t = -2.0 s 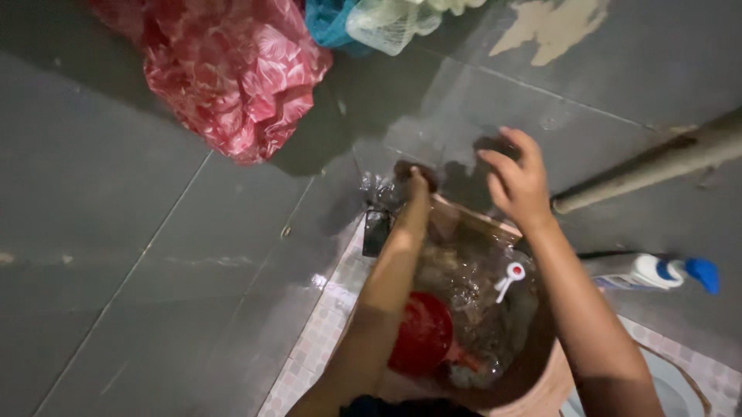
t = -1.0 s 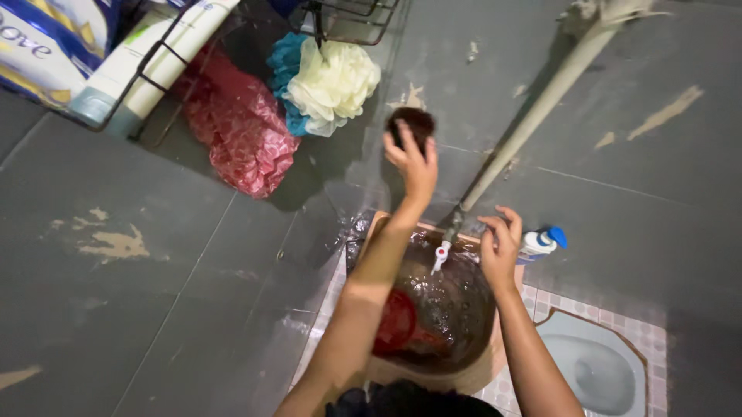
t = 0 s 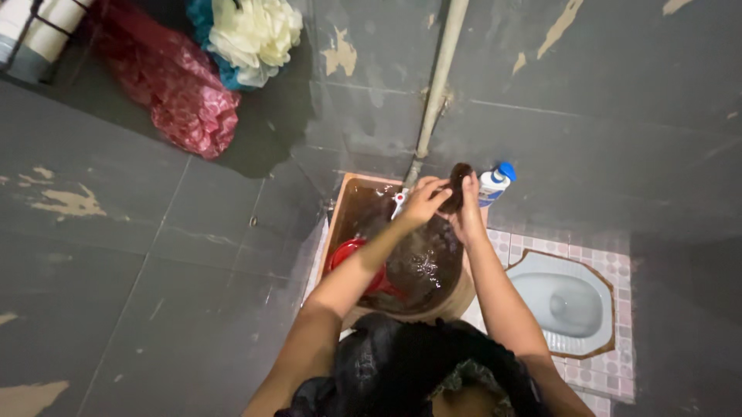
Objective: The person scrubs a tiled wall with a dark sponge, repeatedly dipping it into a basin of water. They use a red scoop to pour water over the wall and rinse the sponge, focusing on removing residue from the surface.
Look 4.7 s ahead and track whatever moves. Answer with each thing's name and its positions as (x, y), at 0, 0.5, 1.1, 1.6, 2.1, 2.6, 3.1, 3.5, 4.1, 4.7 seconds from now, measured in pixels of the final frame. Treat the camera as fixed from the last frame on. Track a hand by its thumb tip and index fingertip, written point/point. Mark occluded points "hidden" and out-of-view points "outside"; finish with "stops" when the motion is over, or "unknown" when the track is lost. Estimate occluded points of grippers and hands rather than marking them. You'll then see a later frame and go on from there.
dark brown scrubbing sponge: (458, 185) (467, 131) (468, 131) (457, 149) (465, 138) (452, 149) (460, 135) (458, 136) (455, 141) (470, 170)
left hand: (447, 194)/(446, 182) (414, 192)/(416, 180) (397, 191)/(400, 184) (404, 195)/(406, 187) (407, 206)/(407, 200) (409, 204)/(408, 198) stops
right hand: (466, 181)/(464, 171) (464, 151)/(456, 132) (458, 151)/(448, 137) (460, 159)/(445, 143) (459, 158)/(447, 140) (458, 162)/(442, 145) (458, 159)/(445, 136) (459, 159)/(444, 140) (459, 161)/(444, 141) (464, 184)/(459, 161)

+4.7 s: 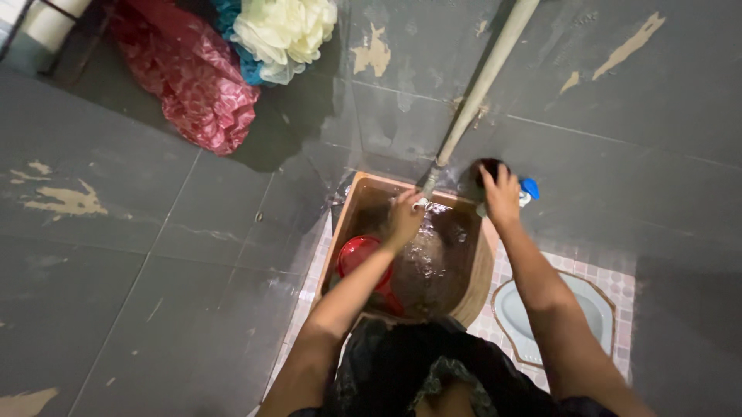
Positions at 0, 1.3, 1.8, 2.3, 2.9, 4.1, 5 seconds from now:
dark brown scrubbing sponge: (490, 171) (405, 168) (401, 163) (398, 161) (411, 154) (420, 150) (431, 98)
left hand: (423, 207)/(423, 192) (393, 151)/(410, 150) (391, 148)/(401, 150) (386, 148)/(396, 147) (402, 143)/(409, 142) (411, 132)/(422, 138) (419, 90)/(429, 96)
right hand: (483, 185)/(479, 161) (466, 237)/(466, 230) (461, 246)/(459, 242) (455, 250)/(451, 243) (451, 248)/(449, 244) (450, 250)/(447, 245) (456, 243)/(453, 240)

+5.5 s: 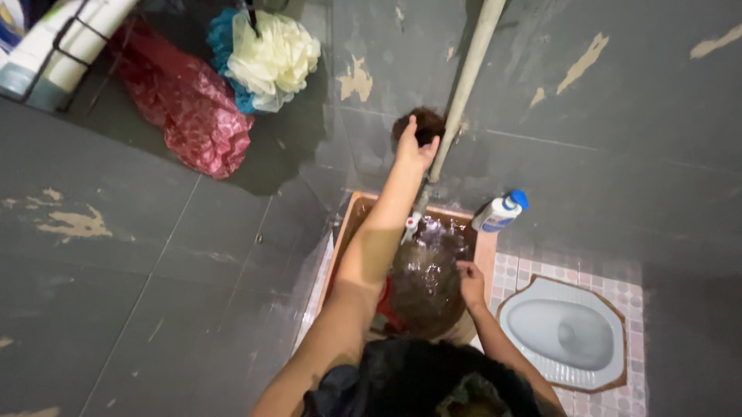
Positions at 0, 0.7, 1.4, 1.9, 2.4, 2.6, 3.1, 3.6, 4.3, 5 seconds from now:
dark brown scrubbing sponge: (422, 126) (425, 114) (425, 131) (348, 165) (318, 267) (315, 268) (306, 261) (305, 254) (296, 281) (286, 261)
red plastic water scoop: (384, 298) (384, 298) (384, 298) (384, 298) (360, 289) (359, 283) (387, 286) (337, 259) (387, 276) (342, 255)
left hand: (412, 118)/(422, 122) (413, 104)/(423, 111) (415, 116)/(425, 121) (336, 156)/(348, 155) (303, 252)/(328, 255) (301, 256)/(322, 260) (305, 254)/(313, 253) (313, 248)/(307, 251) (301, 270)/(298, 269) (288, 248)/(290, 251)
right hand: (458, 259)/(455, 256) (455, 261)/(452, 257) (456, 273)/(453, 270) (438, 280)/(433, 275) (367, 316)/(370, 303) (369, 304)/(378, 296) (376, 301)/(380, 302) (345, 293)/(349, 297) (378, 268)/(376, 272) (340, 279)/(341, 286)

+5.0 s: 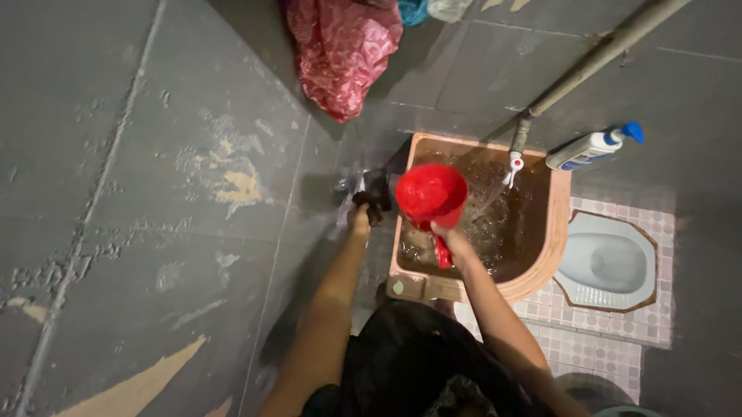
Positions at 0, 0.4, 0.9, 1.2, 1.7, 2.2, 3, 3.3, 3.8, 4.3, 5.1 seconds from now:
dark brown scrubbing sponge: (369, 205) (386, 214) (382, 215) (384, 207) (422, 200) (436, 184) (506, 225) (543, 218) (550, 127) (556, 108) (558, 112)
red plastic water scoop: (431, 197) (477, 256) (450, 91) (445, 156) (579, 260) (591, 178) (513, 238) stops
left hand: (371, 191)/(371, 193) (388, 202)/(388, 207) (384, 203)/(380, 204) (383, 192)/(380, 191) (425, 186)/(425, 186) (435, 175)/(429, 172) (507, 213)/(504, 208) (540, 198)/(542, 194) (535, 141)/(537, 137) (523, 125)/(523, 118) (511, 136)/(511, 129)
right hand: (433, 223)/(433, 230) (463, 237)/(460, 238) (421, 148)/(430, 142) (441, 192)/(443, 194) (543, 255)/(539, 258) (544, 200)/(545, 202) (496, 239)/(520, 210) (564, 205)/(557, 196) (571, 113)/(558, 105) (568, 100)/(560, 93) (566, 95)/(555, 93)

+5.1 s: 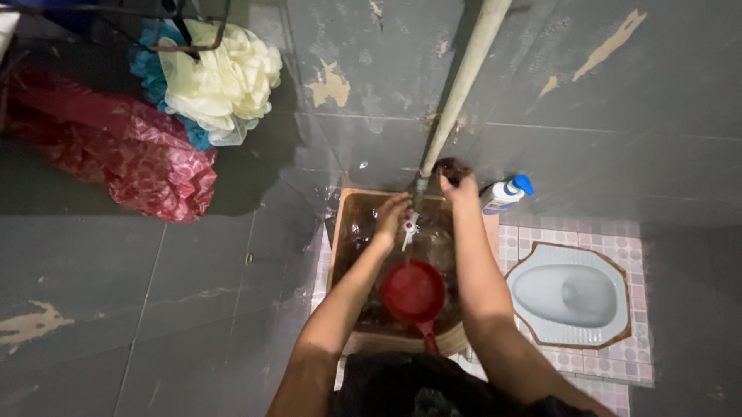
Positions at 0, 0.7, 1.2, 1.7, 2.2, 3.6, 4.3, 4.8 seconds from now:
dark brown scrubbing sponge: (452, 171) (497, 162) outside outside outside outside outside hidden
left hand: (405, 203)/(407, 195) (426, 203)/(428, 194) (465, 202)/(470, 189) (506, 198)/(512, 187) (624, 149)/(641, 129) (678, 99)/outside (686, 147)/(730, 122) (645, 160)/(654, 147)
right hand: (456, 156)/(446, 154) (529, 146)/(508, 143) (692, 105)/outside outside outside outside outside unknown

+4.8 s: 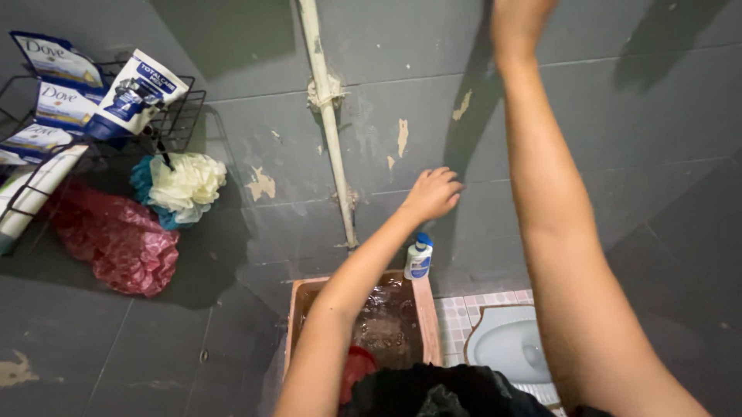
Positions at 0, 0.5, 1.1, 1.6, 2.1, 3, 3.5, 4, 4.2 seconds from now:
dark brown scrubbing sponge: hidden hidden (485, 114) (498, 145) (585, 142) (629, 119) (712, 94) (699, 74) (698, 104)
left hand: (457, 198)/(461, 189) (465, 200)/(468, 192) (468, 212)/(474, 207) (468, 224)/(472, 218) (476, 225)/(479, 220) (493, 174)/(528, 145) (485, 170)/(525, 153) (489, 170)/(530, 153) (491, 171)/(532, 154)

